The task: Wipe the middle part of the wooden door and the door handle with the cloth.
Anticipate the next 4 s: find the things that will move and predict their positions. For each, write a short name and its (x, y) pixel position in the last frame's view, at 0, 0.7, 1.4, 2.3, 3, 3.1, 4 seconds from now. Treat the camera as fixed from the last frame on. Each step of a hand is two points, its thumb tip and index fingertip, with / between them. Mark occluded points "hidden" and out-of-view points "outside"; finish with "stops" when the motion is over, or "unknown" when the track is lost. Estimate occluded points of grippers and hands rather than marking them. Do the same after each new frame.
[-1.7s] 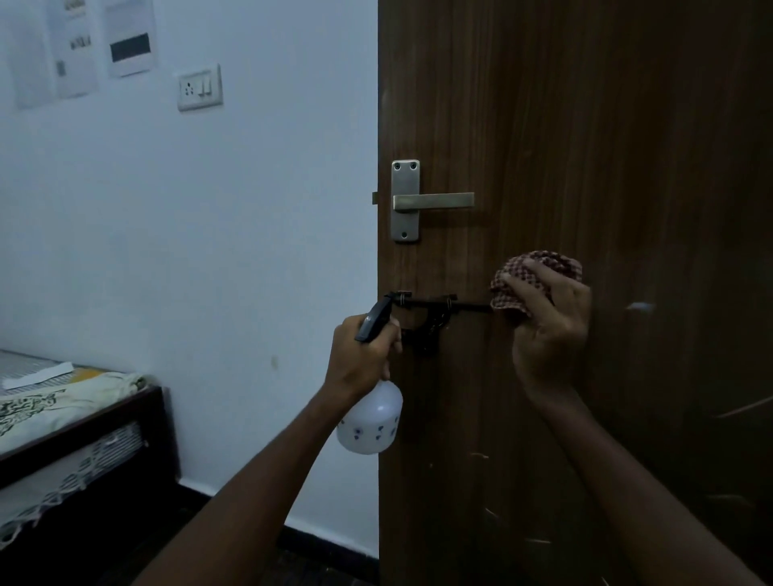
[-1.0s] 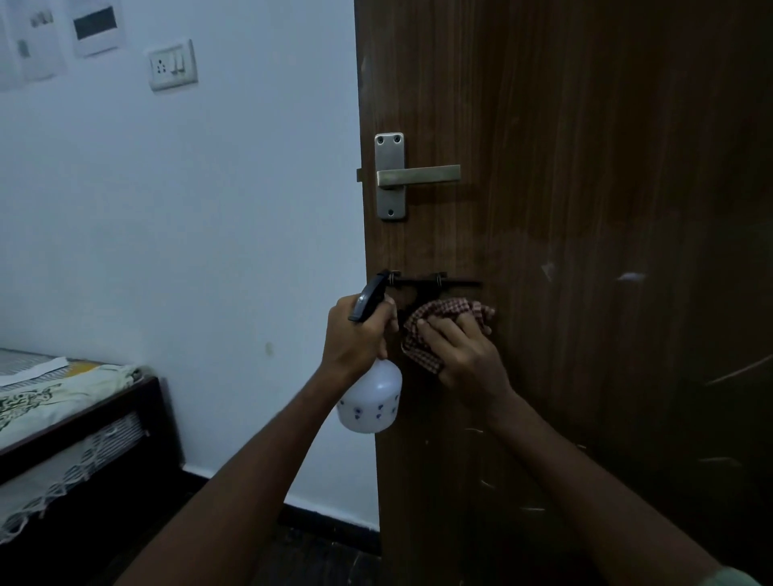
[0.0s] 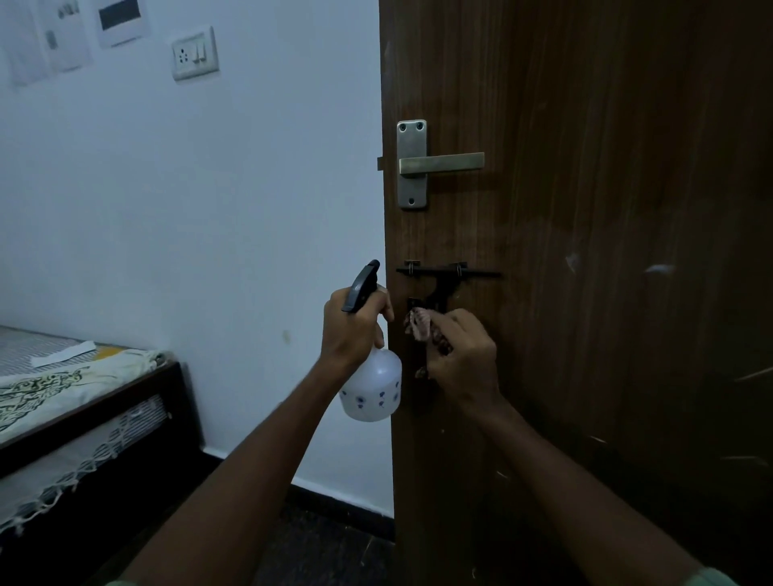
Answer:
white spray bottle with black nozzle: (370, 366) (406, 357) (400, 342) (390, 359) (372, 358) (364, 353) (328, 363)
red checkered cloth: (428, 335) (477, 311) (428, 229) (424, 270) (435, 285) (406, 281) (385, 311)
black sliding door bolt with hasp: (446, 279) (446, 279) (424, 264) (438, 232) (439, 255) (438, 245) (453, 279)
left hand: (380, 292)/(388, 309) (422, 279)/(427, 294) (404, 254)/(412, 276) (400, 278)/(406, 290) (383, 272)/(394, 283) (371, 266)/(378, 286) (329, 284)/(337, 297)
right hand: (429, 339)/(431, 316) (476, 304)/(488, 290) (435, 233)/(441, 212) (438, 278)/(423, 256) (446, 295)/(452, 264) (421, 277)/(417, 261) (390, 323)/(394, 306)

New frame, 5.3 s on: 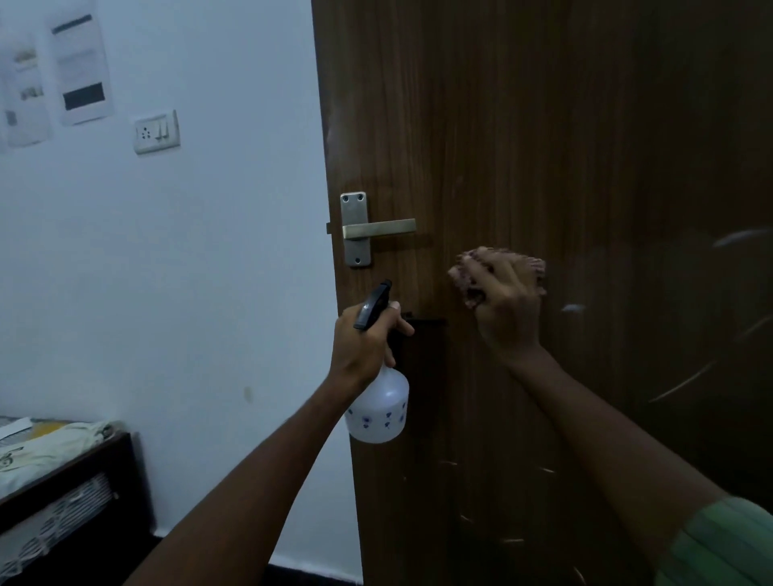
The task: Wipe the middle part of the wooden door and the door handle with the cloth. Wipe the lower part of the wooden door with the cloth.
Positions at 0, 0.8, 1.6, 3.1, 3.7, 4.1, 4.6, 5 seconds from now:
white spray bottle with black nozzle: (378, 388) (430, 388) (487, 389) (644, 329) (707, 320) (732, 305) (721, 301) (749, 336)
red checkered cloth: (495, 274) (529, 284) (576, 328) (699, 284) outside outside outside outside
left hand: (390, 304)/(400, 323) (466, 310)/(469, 326) (514, 307)/(514, 330) (701, 248)/(696, 272) outside outside outside outside
right hand: (469, 271)/(475, 253) (533, 291)/(524, 254) (569, 336)/(549, 310) (682, 306)/(659, 282) outside outside outside outside

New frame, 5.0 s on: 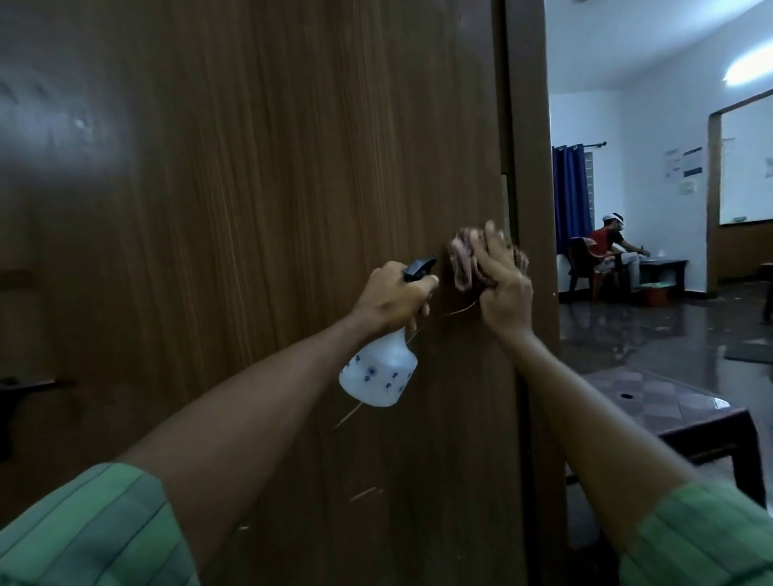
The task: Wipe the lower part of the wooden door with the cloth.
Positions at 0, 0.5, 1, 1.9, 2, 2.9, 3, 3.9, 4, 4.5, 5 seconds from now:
white spray bottle with black nozzle: (382, 355) (378, 389) (383, 413) (352, 420) (346, 426) (296, 464) (294, 469) (219, 488) (213, 493) (168, 506) (97, 526)
red checkered cloth: (483, 259) (482, 323) (486, 273) (422, 321) (429, 361) (409, 351) (388, 326) (317, 376) (328, 402) (312, 360) (225, 370)
left hand: (431, 279)/(427, 303) (430, 313)/(426, 331) (433, 339)/(429, 355) (396, 338)/(397, 353) (388, 342)/(390, 358) (342, 373)/(343, 387) (340, 378)/(341, 392) (263, 385)/(265, 406) (257, 389)/(258, 411) (210, 398)/(214, 420) (142, 410)/(148, 430)
right hand: (493, 277)/(476, 235) (488, 336)/(477, 297) (495, 293)/(484, 248) (409, 333)/(405, 304) (406, 375)/(405, 342) (407, 357)/(398, 325) (385, 334)/(380, 298) (292, 392)/(279, 360) (326, 404)/(310, 375) (312, 370)/(313, 328) (219, 376)/(211, 340)

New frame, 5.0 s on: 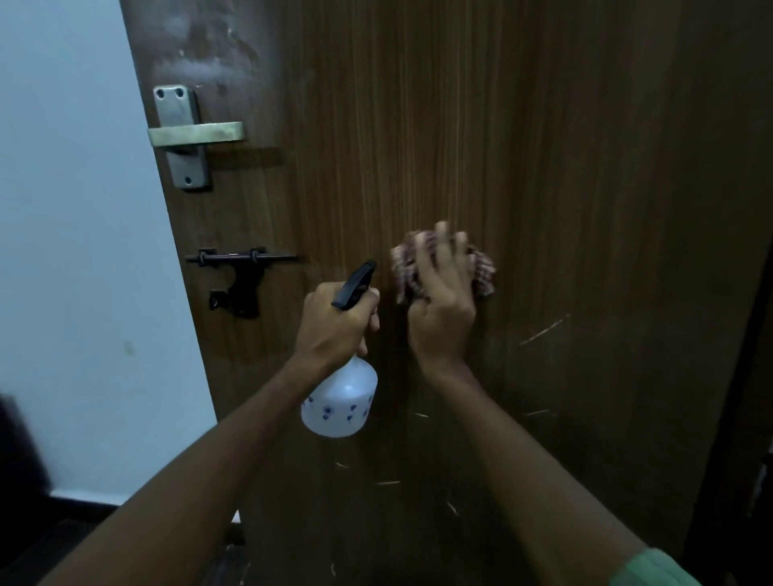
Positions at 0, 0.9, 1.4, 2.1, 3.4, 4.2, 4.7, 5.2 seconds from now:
white spray bottle with black nozzle: (341, 381) (297, 412) (271, 429) (237, 446) (162, 492) (182, 491) (199, 478) (224, 473)
red checkered cloth: (441, 266) (388, 250) (359, 285) (288, 337) (232, 390) (250, 407) (288, 392) (291, 351)
left hand: (371, 291)/(374, 310) (321, 322)/(321, 343) (291, 337)/(296, 360) (253, 350)/(259, 369) (200, 413)/(202, 436) (207, 419)/(210, 439) (219, 405)/(224, 424) (245, 400)/(248, 420)
right hand: (436, 271)/(429, 234) (390, 262)/(366, 223) (345, 294)/(335, 265) (295, 349)/(286, 322) (249, 399)/(236, 372) (259, 410)/(244, 385) (292, 396)/(288, 368) (293, 352)/(295, 328)

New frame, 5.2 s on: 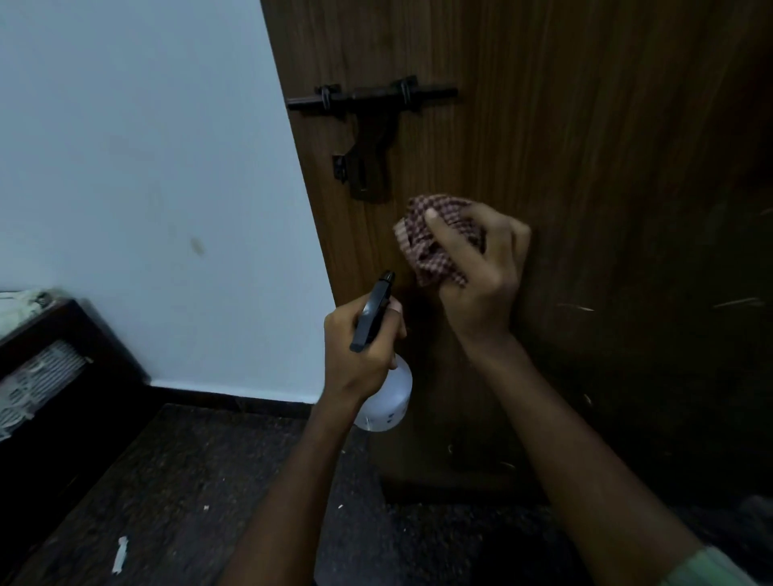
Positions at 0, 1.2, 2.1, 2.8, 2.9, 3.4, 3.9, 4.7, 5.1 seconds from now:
white spray bottle with black nozzle: (384, 381) (479, 365) (618, 351) (708, 360) (712, 367) (702, 365) (747, 363) outside outside
red checkered cloth: (438, 238) (565, 211) (634, 263) (671, 292) (674, 291) outside outside outside outside
left hand: (391, 299)/(396, 322) (504, 273)/(507, 297) (644, 241)/(647, 271) (748, 241)/(754, 275) (758, 243)/(763, 280) (763, 268)/(761, 296) outside outside outside
right hand: (439, 239)/(447, 206) (577, 225)/(587, 183) (645, 266)/(641, 233) (649, 292)/(660, 267) (651, 293)/(657, 271) outside outside outside outside

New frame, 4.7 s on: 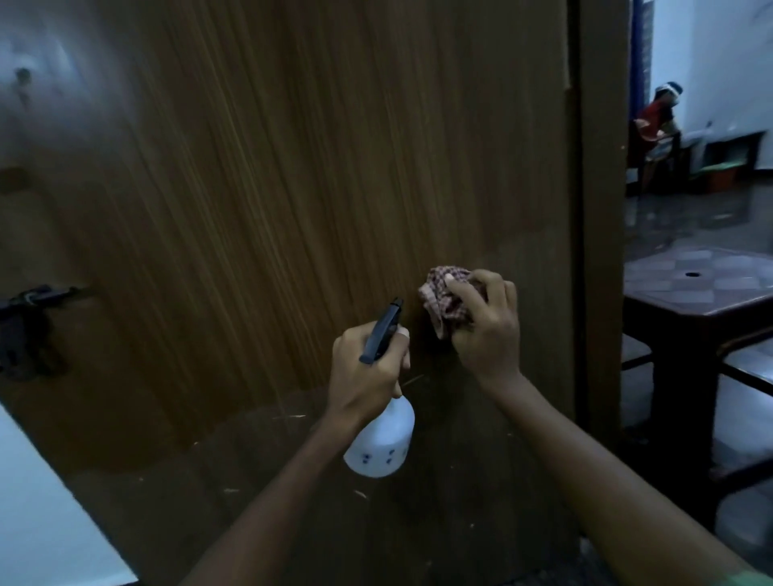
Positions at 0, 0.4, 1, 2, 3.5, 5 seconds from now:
white spray bottle with black nozzle: (380, 420) (426, 411) (468, 379) (499, 398) (455, 483) (374, 506)
red checkered cloth: (449, 298) (455, 286) (493, 285) (538, 232) (546, 366) (477, 393)
left hand: (400, 329)/(402, 353) (443, 325)/(445, 347) (484, 293)/(482, 313) (520, 317)/(518, 340) (482, 400)/(483, 421) (400, 421)/(400, 441)
right hand: (462, 309)/(457, 279) (462, 294)/(462, 267) (491, 292)/(495, 260) (546, 241)/(548, 212) (538, 373)/(551, 341) (475, 412)/(466, 375)

